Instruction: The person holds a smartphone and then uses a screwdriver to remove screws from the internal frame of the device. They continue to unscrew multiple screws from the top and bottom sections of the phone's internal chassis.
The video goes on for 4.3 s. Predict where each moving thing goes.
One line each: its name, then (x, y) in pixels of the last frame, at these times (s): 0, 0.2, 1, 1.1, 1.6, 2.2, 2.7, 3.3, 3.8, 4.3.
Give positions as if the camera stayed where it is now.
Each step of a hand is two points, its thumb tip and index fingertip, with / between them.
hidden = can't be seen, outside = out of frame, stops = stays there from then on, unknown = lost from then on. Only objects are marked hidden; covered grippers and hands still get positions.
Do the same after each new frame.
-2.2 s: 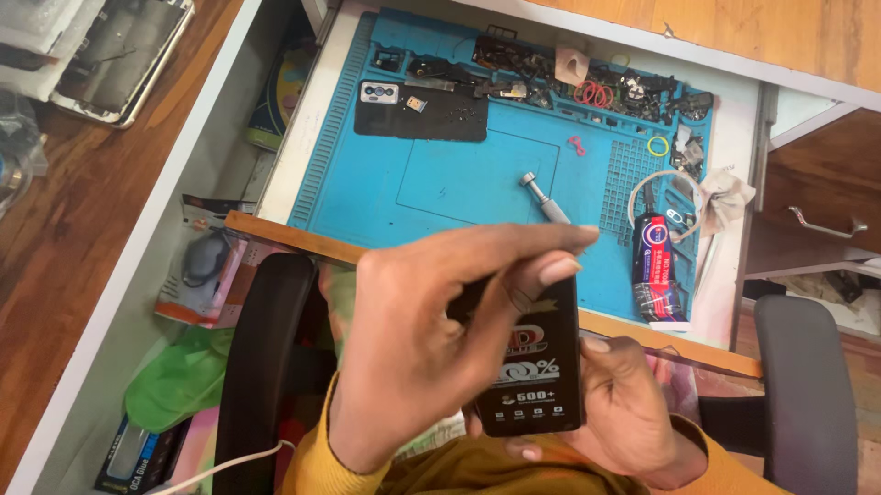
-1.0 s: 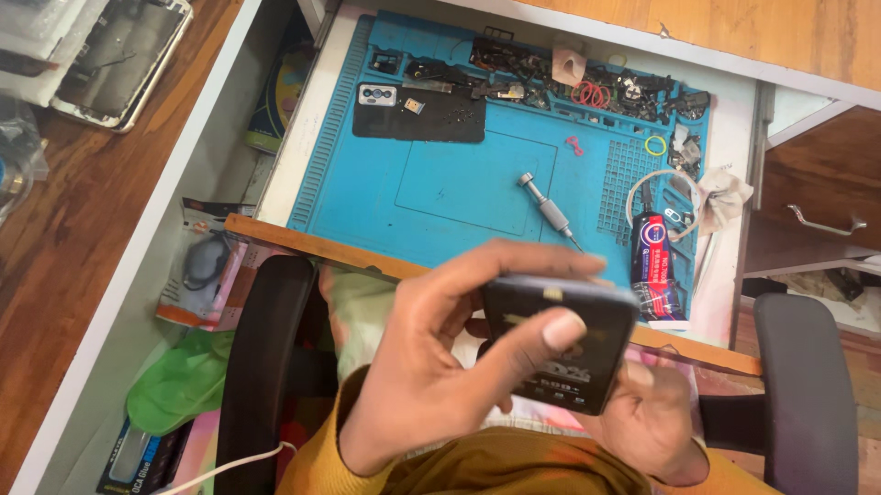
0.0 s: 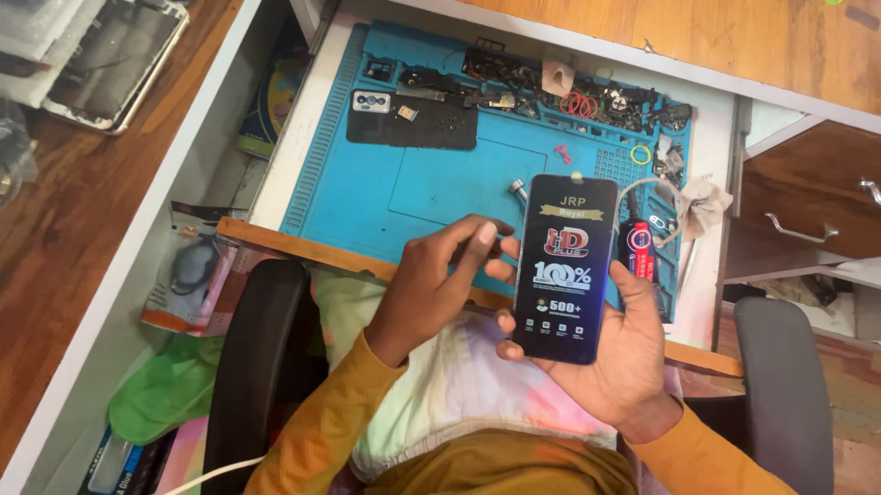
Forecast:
smartphone with open back: (564, 269) (558, 272) (561, 279) (547, 281) (545, 281) (549, 287) (538, 287) (538, 267) (522, 321) (561, 252)
left hand: (488, 229)/(501, 234) (487, 233)/(501, 237) (491, 296)/(490, 286) (486, 292)/(485, 289) (487, 284)/(482, 285) (492, 296)/(499, 286) (479, 307)/(484, 301) (472, 304)/(486, 282) (470, 354)/(477, 337) (529, 294)/(498, 219)
right hand: (621, 256)/(526, 239) (613, 257)/(510, 244) (610, 266)/(505, 257) (598, 266)/(502, 259) (596, 258)/(500, 255) (594, 270)/(501, 265) (586, 268)/(486, 265) (581, 240)/(487, 254) (564, 283)/(466, 311) (625, 227)/(525, 242)

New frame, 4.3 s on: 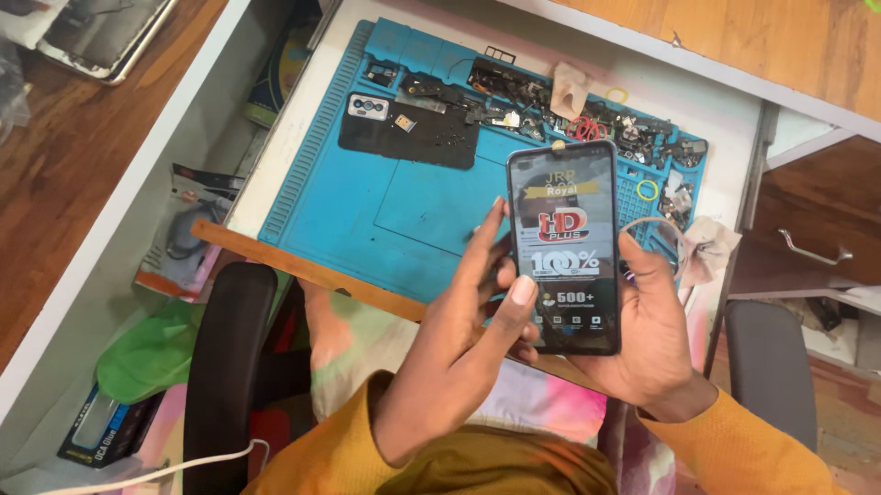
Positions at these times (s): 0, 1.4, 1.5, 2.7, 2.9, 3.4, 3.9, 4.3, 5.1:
smartphone with open back: (564, 249) (582, 252) (576, 253) (480, 137) (454, 164) (358, 192) (356, 202) (364, 202) (394, 212)
silver precision screwdriver: (524, 179) (524, 179) (524, 179) (447, 289) (470, 283) (533, 117) (474, 102) (445, 77) (505, 133)
left hand: (527, 288)/(503, 209) (275, 473)/(263, 449) (263, 477)/(256, 451) (476, 121)/(499, 114) (440, 137)/(474, 122) (341, 159)/(342, 129) (351, 166)/(343, 136) (364, 167)/(351, 138) (418, 196)/(378, 123)
right hand: (633, 229)/(528, 235) (683, 229)/(538, 215) (679, 235)/(530, 225) (458, 306)/(472, 284) (484, 312)/(494, 295) (534, 126)/(530, 105) (461, 122)/(499, 46) (432, 99)/(467, 24) (509, 133)/(515, 106)

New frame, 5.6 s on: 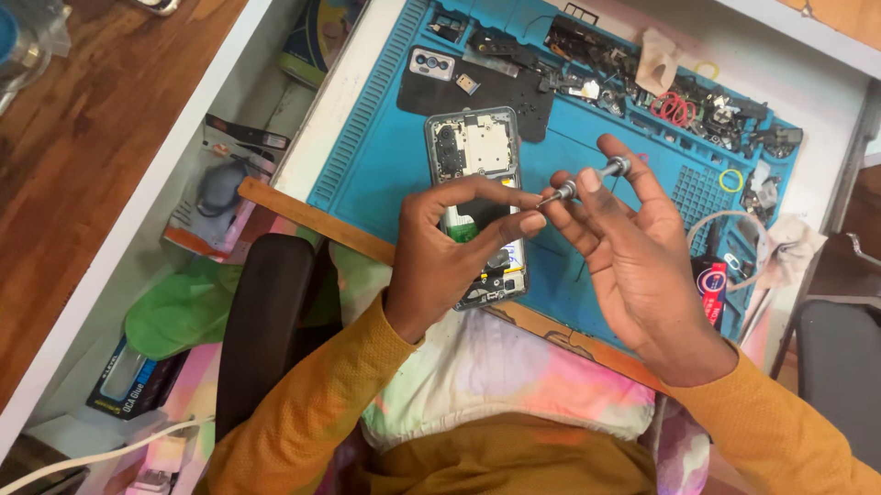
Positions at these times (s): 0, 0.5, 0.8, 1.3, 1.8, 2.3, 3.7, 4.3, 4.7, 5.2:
smartphone with open back: (478, 206) (479, 211) (480, 213) (479, 213) (477, 213) (485, 216) (528, 270) (527, 270) stops
silver precision screwdriver: (578, 186) (616, 180) (620, 183) (616, 189) (611, 200) (650, 172) (623, 189) (610, 192) (614, 186) (619, 184)
left hand: (535, 220)/(531, 206) (527, 211)/(531, 209) (524, 214)/(528, 213) (524, 212)/(529, 215) (524, 213)/(530, 213) (538, 224)/(524, 134) (551, 247)/(551, 181) (551, 248)/(549, 192) (546, 240)/(549, 192) (545, 238)/(546, 196)
right hand: (595, 183)/(602, 143) (604, 192)/(671, 123) (599, 195)/(699, 120) (585, 208)/(707, 121) (578, 218)/(698, 141) (624, 184)/(767, 113) (590, 206)/(714, 143) (600, 199)/(669, 136) (597, 203)/(699, 126) (598, 200)/(703, 126)

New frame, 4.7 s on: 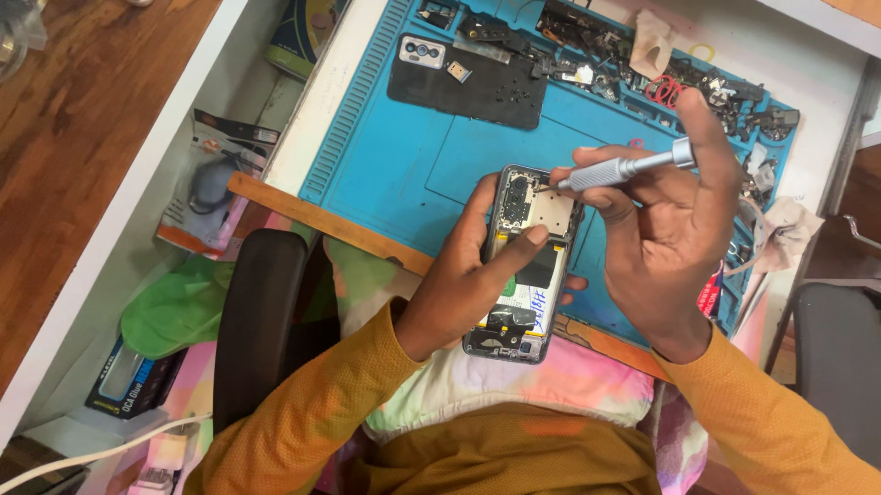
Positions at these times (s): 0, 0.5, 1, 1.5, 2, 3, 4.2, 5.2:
smartphone with open back: (520, 264) (520, 265) (520, 266) (521, 276) (522, 284) (516, 282) (518, 275) (508, 299)
silver precision screwdriver: (610, 172) (615, 169) (582, 188) (571, 174) (577, 173) (580, 171) (633, 171) (606, 198)
left hand: (542, 228)/(544, 180) (541, 227)/(541, 184) (539, 224)/(541, 184) (541, 232)/(543, 193) (540, 236)/(543, 201) (539, 236)/(537, 202) (543, 231)/(541, 191) (539, 225)/(514, 219)
right hand: (592, 190)/(695, 108) (594, 187)/(699, 108) (571, 198)/(612, 142) (562, 192)/(583, 118) (589, 179)/(595, 112) (567, 197)/(598, 112) (617, 187)/(703, 104) (604, 210)/(652, 128)

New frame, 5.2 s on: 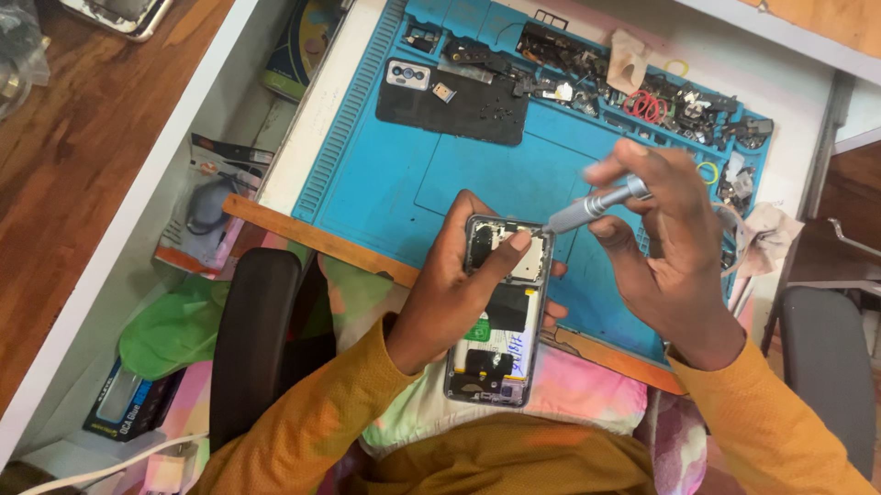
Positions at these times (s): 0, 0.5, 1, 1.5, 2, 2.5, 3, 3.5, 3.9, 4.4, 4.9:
silver precision screwdriver: (586, 209) (567, 227) (557, 220) (556, 216) (601, 190) (623, 197) (583, 225) (573, 232) (569, 236) (574, 236) (575, 231)
left hand: (525, 237)/(502, 232) (523, 239)/(499, 232) (529, 252)/(504, 227) (527, 258)/(501, 225) (532, 259)/(500, 231) (495, 209)/(509, 214) (471, 199)/(518, 208) (473, 201)/(520, 212) (471, 201)/(518, 208) (474, 199)/(517, 209) (479, 203)/(527, 210)
right hand: (586, 220)/(626, 141) (582, 226)/(587, 197) (554, 236)/(570, 180) (547, 232)/(566, 180) (597, 207)/(675, 121) (615, 210)/(679, 139) (570, 249)/(639, 161) (552, 260)/(634, 166) (548, 262)/(637, 179) (548, 259)/(643, 182) (548, 243)/(624, 168)

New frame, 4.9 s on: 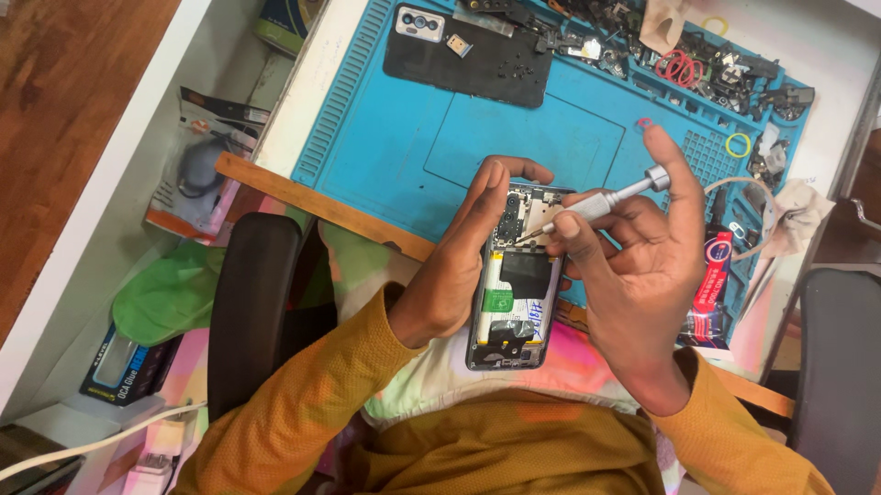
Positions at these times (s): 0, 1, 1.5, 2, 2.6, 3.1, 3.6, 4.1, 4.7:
smartphone with open back: (516, 278) (519, 278) (518, 278) (520, 279) (519, 276) (518, 278) (518, 279) (516, 273) (510, 243)
silver precision screwdriver: (595, 205) (594, 204) (593, 204) (593, 204) (543, 245) (547, 217) (543, 218) (605, 202) (605, 235)
left hand: (494, 172)/(544, 181) (497, 173)/(547, 185) (499, 174)/(547, 186) (502, 172)/(545, 185) (492, 165)/(531, 178) (485, 165)/(524, 177) (483, 164)/(521, 174) (480, 168)/(525, 175) (419, 158)/(493, 143)
right hand: (565, 217)/(653, 137) (567, 216)/(651, 132) (566, 213)/(648, 129) (566, 213)/(649, 134) (533, 249)/(555, 225) (551, 226)/(569, 167) (524, 238)/(558, 171) (591, 216)/(689, 154) (606, 246)/(695, 199)

